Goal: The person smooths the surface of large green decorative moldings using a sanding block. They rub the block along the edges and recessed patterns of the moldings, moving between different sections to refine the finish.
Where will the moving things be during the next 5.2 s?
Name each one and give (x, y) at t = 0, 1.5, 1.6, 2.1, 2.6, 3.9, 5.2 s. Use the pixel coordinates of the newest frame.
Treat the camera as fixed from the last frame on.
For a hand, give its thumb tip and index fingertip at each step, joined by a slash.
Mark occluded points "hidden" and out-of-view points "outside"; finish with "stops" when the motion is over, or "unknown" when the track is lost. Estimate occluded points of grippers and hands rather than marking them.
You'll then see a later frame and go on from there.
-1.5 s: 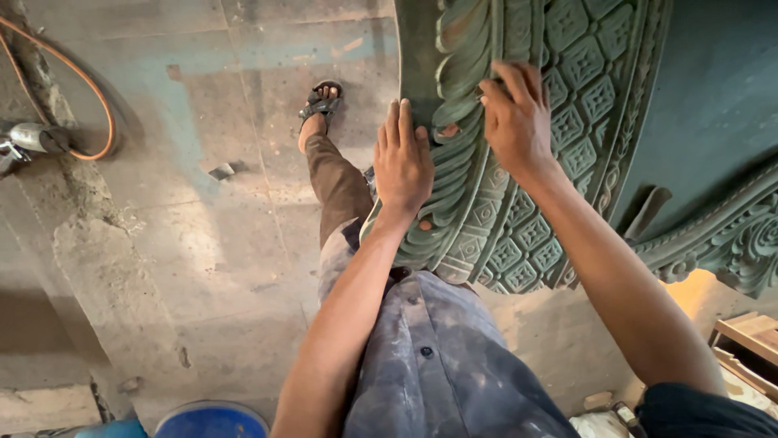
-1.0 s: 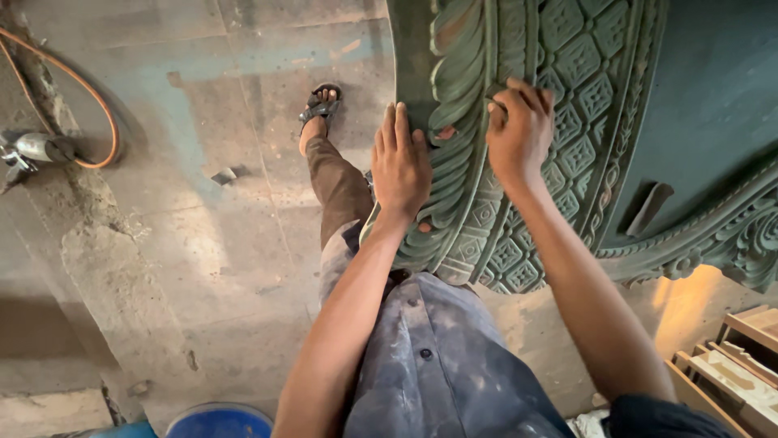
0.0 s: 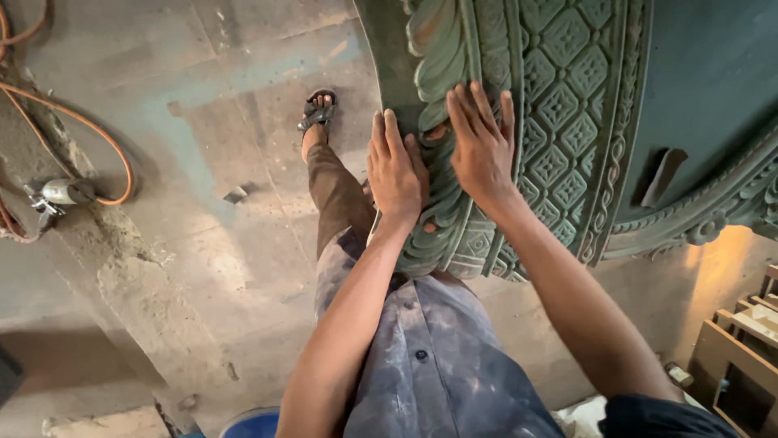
small folded piece of sandpaper: hidden hidden (442, 46) (412, 65) hidden (412, 76) hidden
left hand: (410, 136)/(386, 110) (396, 135)/(371, 109) (397, 134)/(373, 109) (398, 136)/(375, 109) (397, 134)/(372, 108) (395, 127)/(373, 101) (411, 136)/(376, 101)
right hand: (464, 130)/(455, 95) (448, 101)/(429, 73) (454, 85)/(437, 55) (424, 104)/(412, 69) (430, 92)/(418, 54) (432, 111)/(416, 78) (399, 80)/(403, 59)

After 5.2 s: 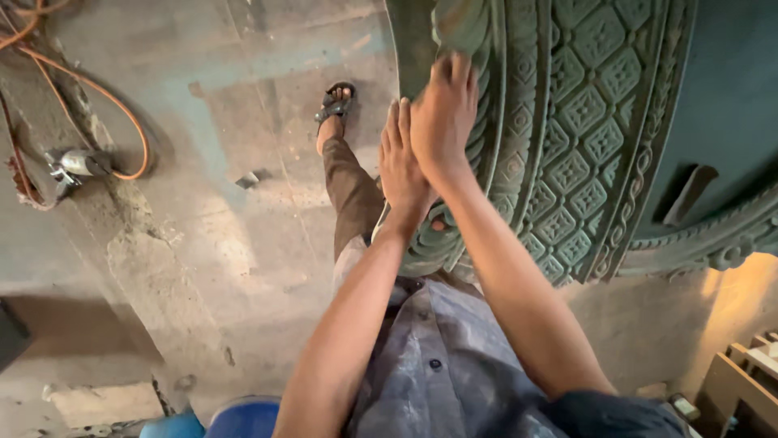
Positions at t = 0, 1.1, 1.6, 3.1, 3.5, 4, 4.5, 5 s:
left hand: (438, 140)/(406, 102) (419, 140)/(396, 110) (415, 136)/(395, 108) (416, 133)/(394, 105) (420, 132)/(399, 103) (420, 130)/(399, 101) (419, 122)/(397, 92) (429, 121)/(410, 88)
right hand: (432, 81)/(438, 59) (488, 29)/outside (453, 103)/(448, 68) outside outside unknown

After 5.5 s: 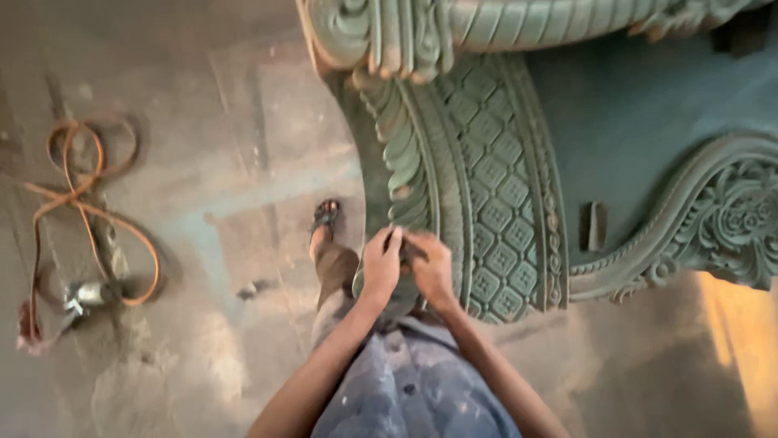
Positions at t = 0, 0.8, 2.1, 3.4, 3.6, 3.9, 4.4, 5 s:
small folded piece of sandpaper: (410, 248) (405, 230) (419, 195) (387, 190) (390, 196) (390, 194) (385, 196) (404, 176)
left hand: (398, 234)/(401, 232) (392, 237)/(385, 227) (371, 217)/(369, 212) (363, 199)/(355, 183) (363, 199)/(353, 184) stops
right hand: (413, 251)/(405, 235) (408, 234)/(411, 227) (419, 196)/(417, 187) (403, 204)/(393, 194) (402, 204)/(392, 192) (400, 203)/(391, 191) (397, 203)/(386, 189) (412, 184)/(404, 174)

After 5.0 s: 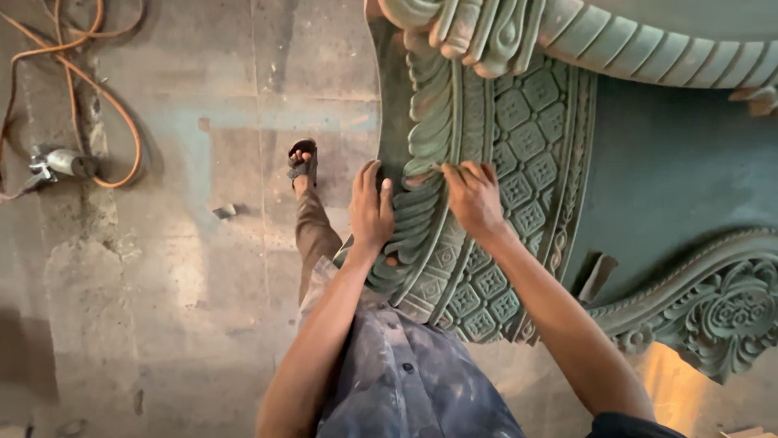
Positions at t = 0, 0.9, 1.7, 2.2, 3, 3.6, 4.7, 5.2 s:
small folded piece of sandpaper: (440, 169) (461, 173) (430, 176) (414, 178) (443, 177) (449, 165) (443, 171) (436, 162)
left hand: (386, 182)/(376, 162) (390, 185)/(376, 163) (393, 182)/(378, 158) (393, 177)/(383, 153) (394, 173)/(385, 148) (394, 175)/(387, 151) (400, 176)/(385, 151) (405, 174)/(391, 151)
right hand: (447, 180)/(442, 167) (463, 178)/(461, 164) (438, 209)/(428, 176) (425, 209)/(413, 180) (443, 197)/(429, 176) (452, 183)/(447, 163) (452, 195)/(439, 171) (439, 167)/(437, 155)

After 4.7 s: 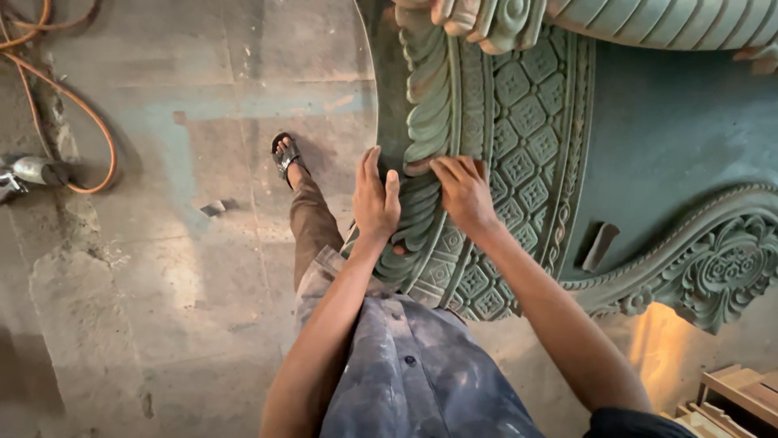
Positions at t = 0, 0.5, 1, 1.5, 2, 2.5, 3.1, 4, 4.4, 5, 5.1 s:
small folded piece of sandpaper: (434, 162) (426, 154) (416, 163) (410, 165) (409, 163) (407, 161) (420, 160) (429, 152) (434, 146) (409, 163) (447, 143)
left hand: (391, 171)/(374, 146) (396, 168)/(380, 145) (395, 164)/(383, 145) (396, 164)/(385, 143) (391, 161)/(381, 141) (390, 161)/(379, 142) (393, 159)/(379, 142) (393, 157)/(378, 140) (393, 154)/(380, 138) (380, 155)/(373, 135) (381, 158)/(374, 138)
right hand: (444, 186)/(429, 162) (429, 158)/(427, 146) (425, 163)/(426, 161) (423, 168)/(421, 161) (463, 148)/(460, 145) (414, 164)/(410, 158) (435, 169)/(430, 148) (441, 172)/(425, 153) (444, 175)/(431, 149) (425, 183)/(412, 164) (451, 160)/(445, 140)

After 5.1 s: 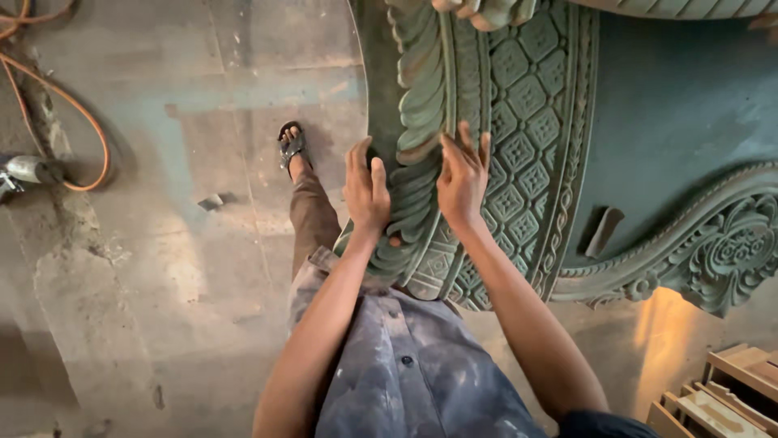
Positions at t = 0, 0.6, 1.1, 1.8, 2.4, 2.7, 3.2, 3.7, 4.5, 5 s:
small folded piece of sandpaper: (445, 139) (432, 146) (410, 156) (399, 151) (435, 126) (430, 139) (427, 135) (411, 145) (435, 134) (427, 194)
left hand: (375, 160)/(368, 138) (384, 160)/(372, 138) (386, 158)/(372, 135) (355, 142)/(357, 127) (355, 139)/(354, 123) (359, 139)/(356, 122) (362, 137)/(358, 120) (363, 135)/(359, 120) (371, 137)/(363, 121) (419, 195)/(419, 178)
right hand: (450, 156)/(443, 136) (448, 170)/(428, 152) (422, 191)/(412, 156) (402, 163)/(396, 148) (437, 127)/(438, 118) (435, 149)/(433, 132) (432, 156)/(418, 138) (432, 162)/(413, 148) (442, 155)/(435, 130) (432, 191)/(431, 175)

